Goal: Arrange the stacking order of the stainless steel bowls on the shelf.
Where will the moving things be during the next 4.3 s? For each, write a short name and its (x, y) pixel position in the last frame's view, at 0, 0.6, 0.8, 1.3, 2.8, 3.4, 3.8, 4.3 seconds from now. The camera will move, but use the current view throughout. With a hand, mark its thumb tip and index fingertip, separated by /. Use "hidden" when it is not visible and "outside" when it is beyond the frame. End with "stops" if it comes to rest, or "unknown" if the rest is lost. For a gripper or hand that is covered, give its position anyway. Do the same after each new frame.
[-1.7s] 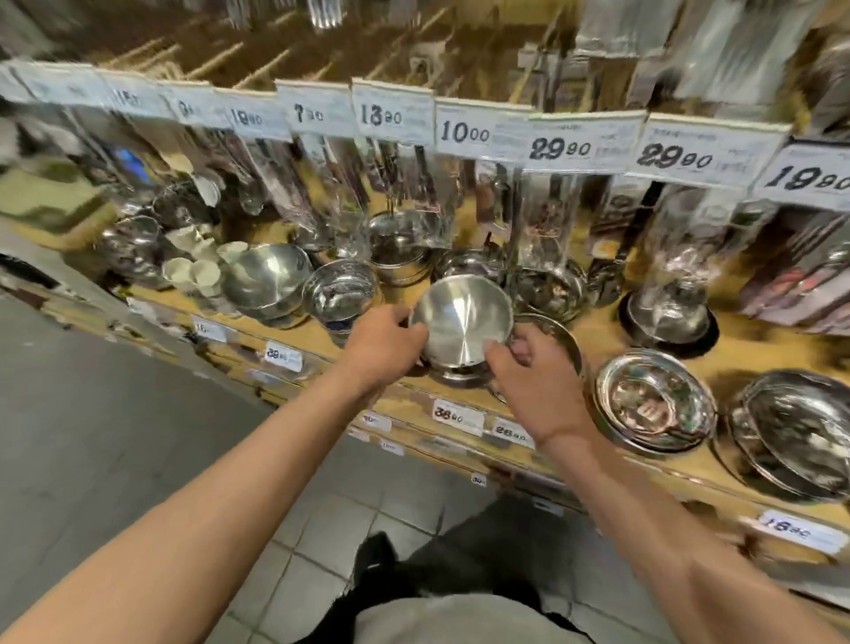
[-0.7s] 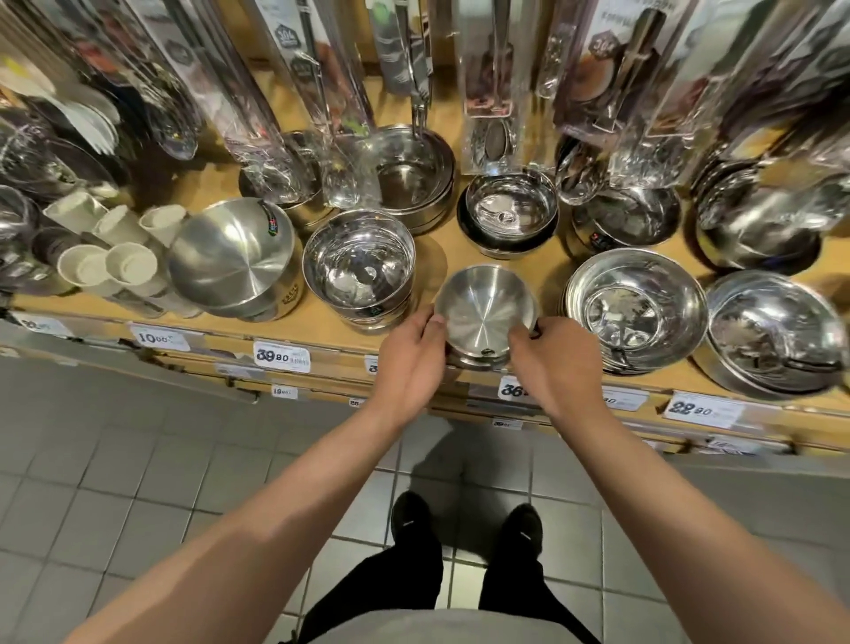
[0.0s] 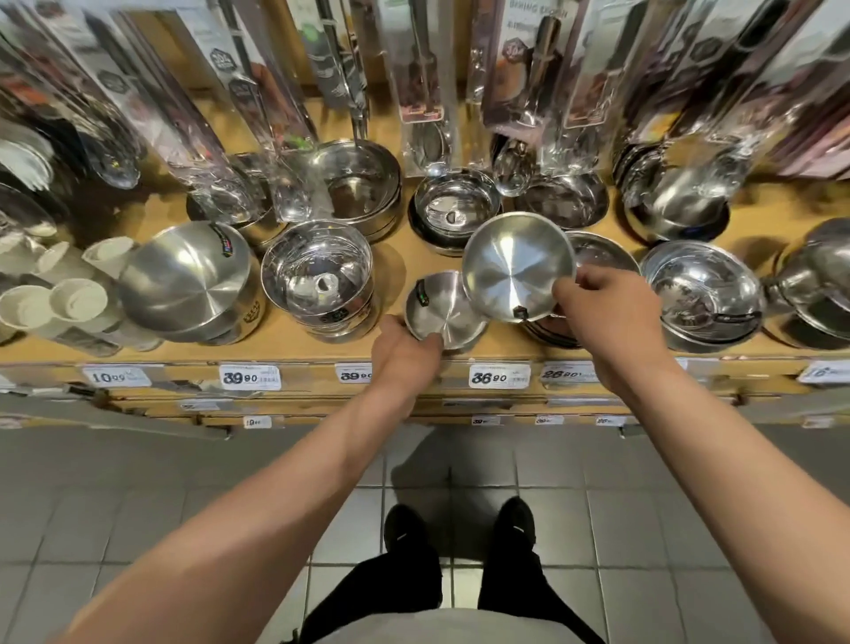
small brushed steel bowl: (518, 267) (521, 276) (523, 272) (523, 271) (443, 287) (442, 286) (442, 286) (439, 276)
small brushed steel bowl: (442, 311) (438, 303) (438, 302) (441, 308) (442, 333) stops
left hand: (431, 331)/(410, 322) (414, 320)/(397, 317) (449, 331)/(407, 326) (444, 334)/(409, 327) (416, 335)/(412, 292) (420, 329)/(414, 289) (420, 330)/(411, 292) (417, 344)/(411, 331)
right hand: (556, 286)/(549, 304) (559, 302)/(554, 316) (561, 300)/(556, 314) (559, 297)/(552, 308) (475, 300)/(478, 316) (485, 295)/(486, 314) (485, 294)/(490, 312) (589, 305)/(577, 292)

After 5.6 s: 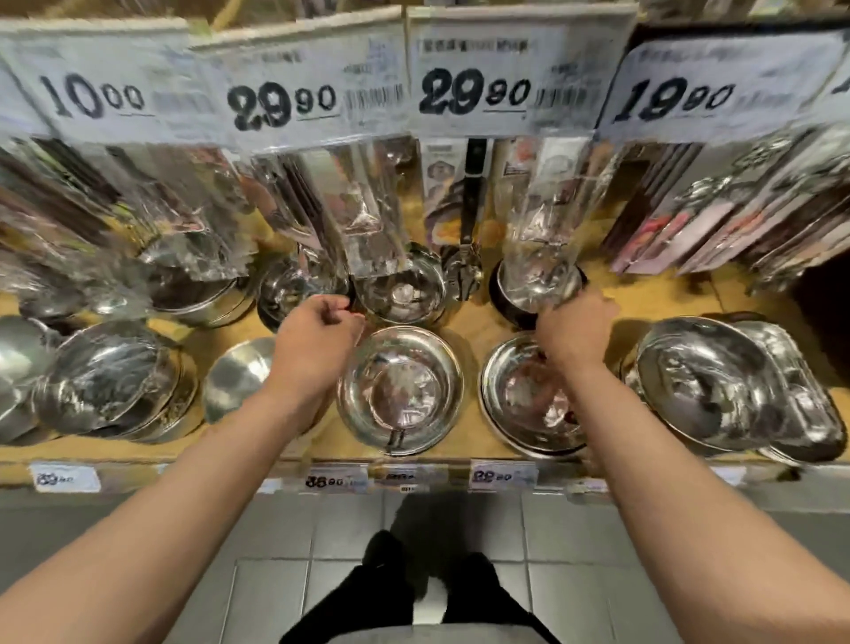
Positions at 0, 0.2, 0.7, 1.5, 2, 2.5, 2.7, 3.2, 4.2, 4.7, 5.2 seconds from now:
polished steel bowl: (404, 288) (404, 288) (401, 288) (397, 286) (396, 299) (422, 329) (406, 352) (341, 399) (27, 395) (5, 399) outside
small brushed steel bowl: (538, 285) (538, 285) (531, 287) (536, 291) (536, 297) (536, 323) (539, 337) (518, 381) (259, 369) (260, 372) (250, 371)
left hand: (354, 314)/(355, 311) (376, 306)/(368, 316) (379, 302)/(370, 309) (374, 293)/(375, 300) (379, 310)/(379, 316) (404, 345)/(405, 340) (382, 369)/(384, 369) (315, 439)/(324, 426) outside/(2, 430) outside outside
right hand: (557, 302)/(573, 299) (556, 299)/(570, 311) (564, 301)/(573, 307) (568, 297)/(585, 285) (561, 300)/(581, 303) (575, 330)/(572, 337) (573, 341)/(578, 340) (545, 395)/(555, 381) (274, 387)/(278, 388) (262, 383)/(287, 379) (262, 399)/(270, 403)

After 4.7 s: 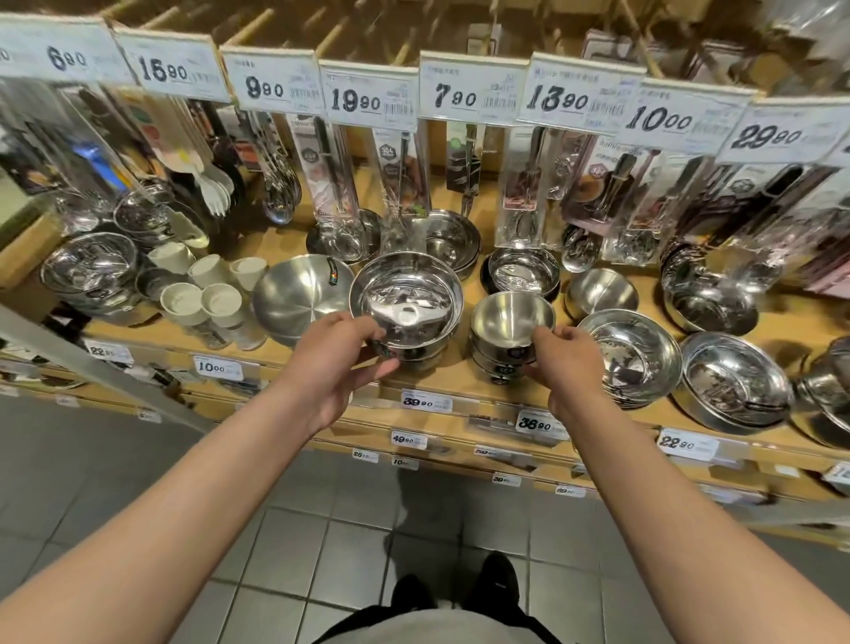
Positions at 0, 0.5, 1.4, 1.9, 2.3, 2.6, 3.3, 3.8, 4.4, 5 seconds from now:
polished steel bowl: (406, 301) (367, 297) (398, 270) (446, 267) (627, 307) (659, 334) (427, 275) (410, 287) stops
left hand: (379, 336)/(380, 327) (345, 330)/(350, 327) (364, 294)/(366, 292) (433, 308)/(445, 306) (578, 299)/(579, 296) (607, 342)/(599, 333) (384, 289)/(383, 287) (378, 304)/(368, 296) (372, 300)/(372, 301) (373, 298)/(374, 298)
right hand: (533, 329)/(539, 333) (531, 342)/(538, 346) (532, 318)/(519, 323) (494, 281)/(498, 275) (660, 330)/(653, 317) (703, 354)/(703, 331) (461, 274)/(463, 270) (447, 286)/(436, 277) (445, 295)/(452, 283) (441, 301)/(451, 299)

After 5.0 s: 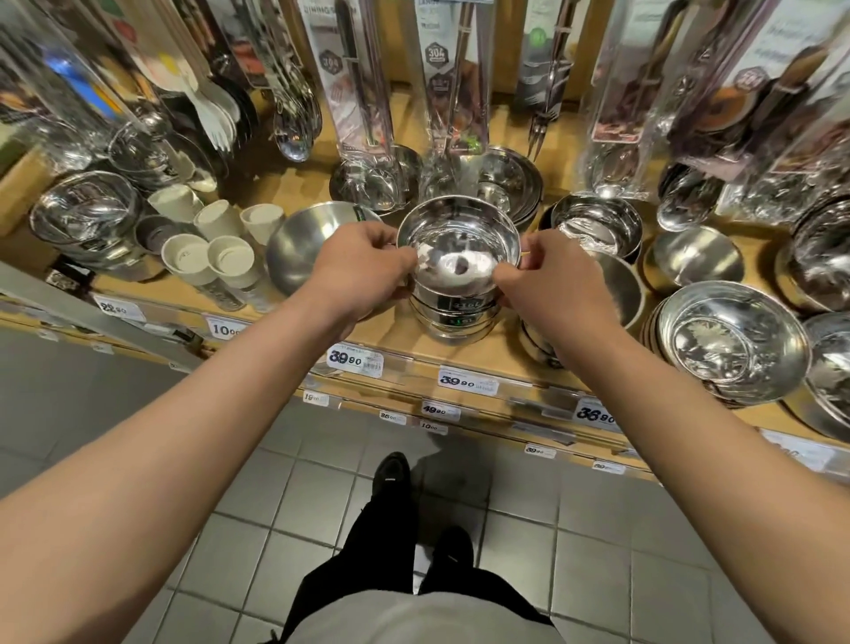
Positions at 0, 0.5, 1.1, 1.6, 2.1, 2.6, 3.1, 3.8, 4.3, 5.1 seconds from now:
polished steel bowl: (458, 250) (459, 250) (461, 252) (460, 249) (451, 250) (456, 249) (456, 246) (459, 254) (458, 235) (308, 194)
stack of polished steel bowls: (456, 312) (456, 312) (456, 312) (456, 312) (456, 312) (456, 312) (456, 312) (449, 315) (445, 302) (316, 256)
left hand: (410, 260)/(411, 259) (405, 256)/(427, 249) (416, 240)/(425, 260) (422, 255)/(419, 272) (405, 235)/(423, 248) (405, 240)/(427, 250) (407, 250)/(419, 256) (406, 221)/(424, 239) (399, 212)/(430, 232) (255, 177)/(289, 189)
right hand: (499, 267)/(510, 264) (494, 265)/(512, 253) (490, 252)/(498, 271) (482, 227)/(506, 218) (470, 251)/(502, 248) (495, 257)/(504, 261) (487, 248)/(497, 235) (474, 261)/(504, 262) (476, 224)/(477, 236) (330, 195)/(343, 228)

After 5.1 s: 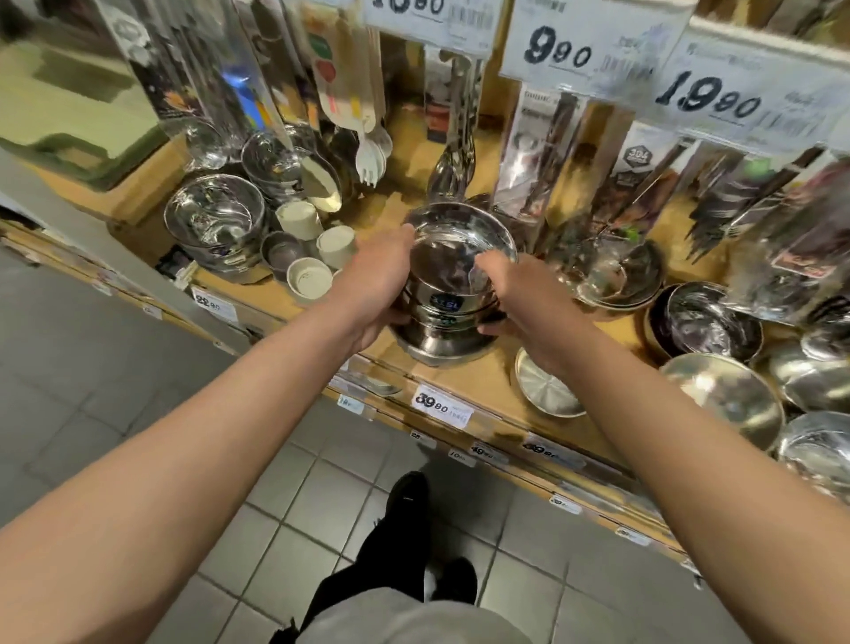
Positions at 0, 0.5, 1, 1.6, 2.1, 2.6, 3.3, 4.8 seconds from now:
small brushed steel bowl: (547, 382) (547, 382) (547, 382) (547, 382) (560, 390) (590, 420) (741, 385) (735, 398)
left hand: (412, 231)/(439, 247) (413, 231)/(431, 246) (396, 258)/(419, 282) (462, 412)/(473, 414) (530, 398)/(531, 389) (555, 390)/(558, 386) (678, 368)/(677, 372) (675, 373)/(688, 386)
right hand: (476, 258)/(474, 287) (484, 264)/(495, 271) (539, 300)/(531, 314) (545, 416)/(538, 407) (564, 428)/(570, 428) (635, 424)/(618, 421) (812, 413)/(812, 418) (786, 421)/(779, 439)

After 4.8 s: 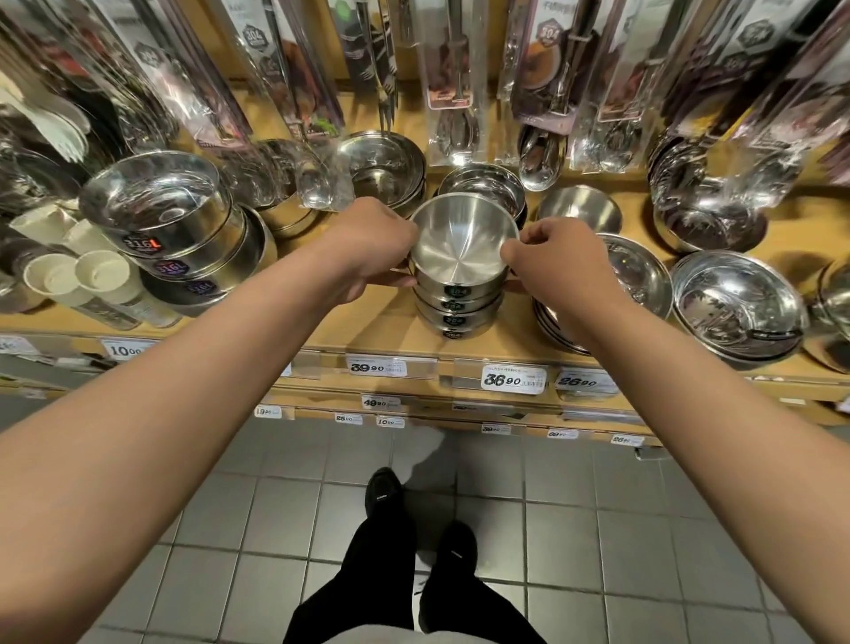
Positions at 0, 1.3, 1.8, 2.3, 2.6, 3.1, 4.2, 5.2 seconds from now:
polished steel bowl: (157, 203) (157, 203) (157, 203) (157, 203) (157, 203) (157, 203) (172, 202) (318, 210)
stack of polished steel bowls: (190, 258) (190, 258) (190, 258) (190, 258) (190, 258) (190, 258) (196, 269) (328, 281)
left hand: (411, 241)/(423, 249) (413, 234)/(424, 240) (405, 214)/(424, 241) (424, 215)/(449, 240) (416, 209)/(433, 232) (297, 265)/(317, 273) (111, 173)/(145, 200) (249, 167)/(289, 215)
right hand: (508, 249)/(518, 269) (502, 244)/(503, 272) (508, 228)/(484, 251) (518, 225)/(490, 244) (527, 223)/(516, 259) (477, 273)/(468, 304) (208, 177)/(196, 206) (356, 194)/(340, 228)

